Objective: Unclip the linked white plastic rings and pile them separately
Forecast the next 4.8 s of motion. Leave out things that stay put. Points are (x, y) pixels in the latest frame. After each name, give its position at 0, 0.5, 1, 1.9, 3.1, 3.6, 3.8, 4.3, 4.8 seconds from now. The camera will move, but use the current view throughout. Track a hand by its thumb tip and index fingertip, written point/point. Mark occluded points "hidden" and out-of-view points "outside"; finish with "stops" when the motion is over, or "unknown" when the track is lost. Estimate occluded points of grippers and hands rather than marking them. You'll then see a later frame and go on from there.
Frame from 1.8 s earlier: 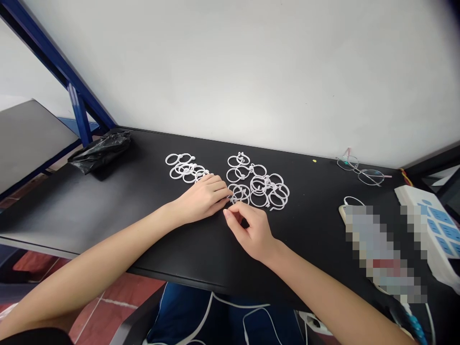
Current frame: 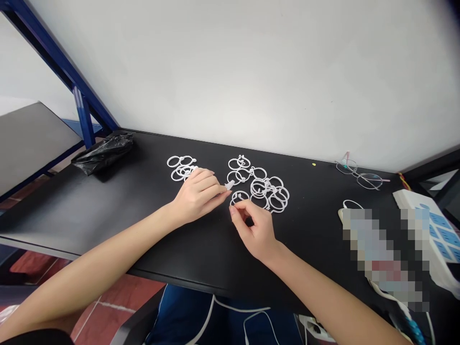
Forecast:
white plastic ring: (231, 184) (236, 188) (236, 190) (236, 202) (237, 205) (237, 206) (237, 205) (237, 204) (228, 196)
left hand: (228, 191)/(224, 195) (230, 197)/(232, 195) (231, 201)/(237, 199) (232, 200)/(237, 197) (233, 199)/(237, 202) (234, 199)/(237, 202) (234, 198)/(238, 200) (234, 199)/(238, 198) (225, 188)/(224, 189)
right hand: (233, 208)/(234, 219) (236, 207)/(240, 192) (237, 205)/(235, 193) (241, 203)/(237, 200) (241, 200)/(237, 201) (241, 199)/(238, 202) (242, 199)/(238, 200) stops

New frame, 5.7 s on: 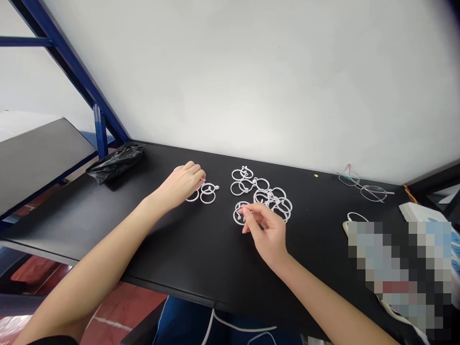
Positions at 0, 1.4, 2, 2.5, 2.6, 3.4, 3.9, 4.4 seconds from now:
white plastic ring: (241, 213) (240, 205) (241, 203) (235, 199) (234, 199) (223, 187) stops
white plastic ring: (241, 217) (240, 207) (242, 203) (246, 198) (247, 199) (240, 204) (244, 202) (236, 202)
left hand: (204, 179)/(202, 182) (226, 202)/(229, 196) (237, 223)/(239, 219) (234, 208)/(233, 208) (233, 209)/(232, 207) (221, 180)/(219, 196) (221, 180)/(230, 189) (221, 178)/(228, 185)
right hand: (245, 211)/(240, 212) (240, 214)/(234, 220) (243, 217)/(243, 214) (249, 209)/(251, 204) (250, 207)/(253, 202) (244, 207)/(249, 200) (243, 209)/(247, 200) (238, 213)/(235, 204)

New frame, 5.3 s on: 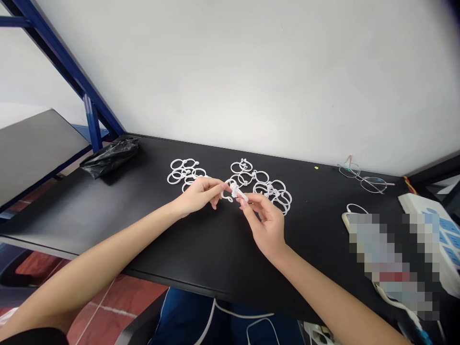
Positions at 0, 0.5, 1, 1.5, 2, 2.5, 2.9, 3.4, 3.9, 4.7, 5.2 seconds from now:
white plastic ring: (227, 191) (222, 175) (235, 196) (242, 195) stops
white plastic ring: (240, 195) (244, 194) (247, 192) (241, 197) (237, 200) (237, 202) (235, 204) stops
left hand: (229, 185)/(225, 199) (221, 172)/(217, 181) (233, 203)/(234, 205) (232, 197)/(236, 198) (235, 217)/(244, 193) (234, 213)/(244, 196) (236, 216)/(246, 199) (237, 217)/(244, 201) (240, 221)/(252, 208) (240, 221)/(253, 207) (240, 215)/(250, 207)
right hand: (243, 203)/(239, 199) (246, 202)/(243, 201) (243, 205)/(240, 204) (240, 209)/(236, 210) (238, 208)/(232, 217) (240, 205)/(238, 202) (240, 206)/(237, 204) (243, 205)/(235, 202) (246, 206)/(238, 200) (246, 205)/(237, 207) (244, 207)/(238, 200)

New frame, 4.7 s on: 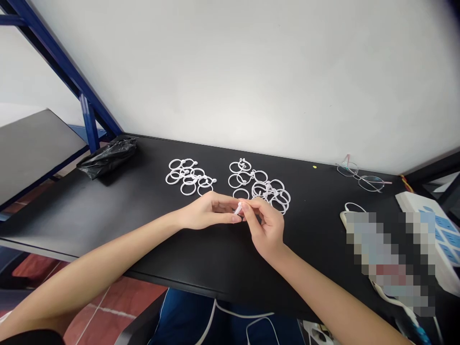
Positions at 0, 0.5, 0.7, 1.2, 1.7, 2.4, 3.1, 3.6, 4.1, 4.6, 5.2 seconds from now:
white plastic ring: (241, 196) (241, 196) (241, 196) (241, 196) (241, 196) (241, 196) (241, 195) (236, 197) (230, 205) stops
white plastic ring: (238, 209) (238, 206) (236, 203) (233, 201) (221, 200) (198, 177) hidden hidden hidden hidden hidden
left hand: (240, 221)/(252, 207) (239, 215)/(249, 207) (239, 211)/(245, 211) (234, 197)/(233, 213) (226, 192)/(216, 208) (200, 163)/(201, 183) (216, 178)/(209, 171) (211, 176)/(208, 172) (213, 178)/(213, 172) (219, 201)/(232, 200) (228, 208)/(222, 211)
right hand: (245, 205)/(236, 207) (243, 207)/(237, 201) (243, 206)/(239, 199) (244, 206)/(239, 199) (242, 208)/(237, 202) (241, 209)/(235, 207) (232, 211)/(229, 205) (229, 217)/(224, 208) (230, 216)/(222, 218) (231, 213)/(227, 218) (234, 208)/(230, 212)

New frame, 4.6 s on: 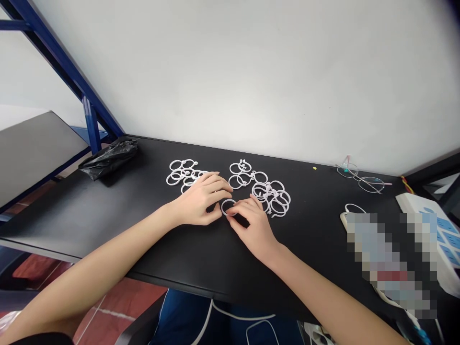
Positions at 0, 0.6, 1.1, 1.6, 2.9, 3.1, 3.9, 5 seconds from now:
white plastic ring: (229, 207) (228, 204) (225, 201) (221, 200) (219, 206) (216, 208) (215, 212) (214, 212)
left hand: (219, 201)/(231, 200) (227, 209)/(221, 212) (228, 203)/(217, 205) (229, 206)/(230, 195) (231, 214)/(228, 208) (222, 204)/(228, 209) (221, 202)/(226, 214) (221, 203)/(225, 215)
right hand: (231, 214)/(227, 218) (234, 209)/(230, 213) (233, 210)/(229, 205) (235, 211)/(228, 207) (232, 217)/(234, 228) (230, 219)/(234, 232) (228, 224)/(240, 239) (227, 225)/(240, 239)

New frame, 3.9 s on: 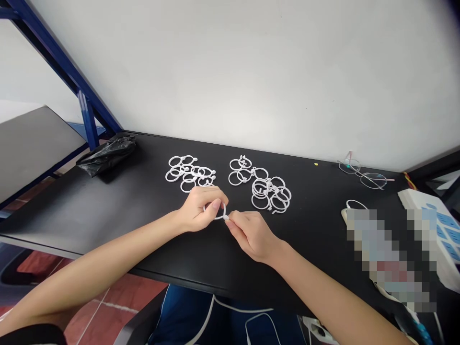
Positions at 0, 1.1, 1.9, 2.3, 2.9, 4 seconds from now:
white plastic ring: (215, 209) (215, 210) (211, 197) (195, 169) hidden hidden
left hand: (221, 199)/(226, 211) (221, 200)/(225, 212) (226, 204)/(220, 195) (211, 175)/(199, 167) (197, 164)/(194, 167) (210, 171)/(214, 161)
right hand: (228, 221)/(240, 236) (227, 222)/(241, 236) (228, 215)/(232, 224) (227, 216)/(227, 220) (237, 204)/(235, 210) (242, 200)/(240, 191)

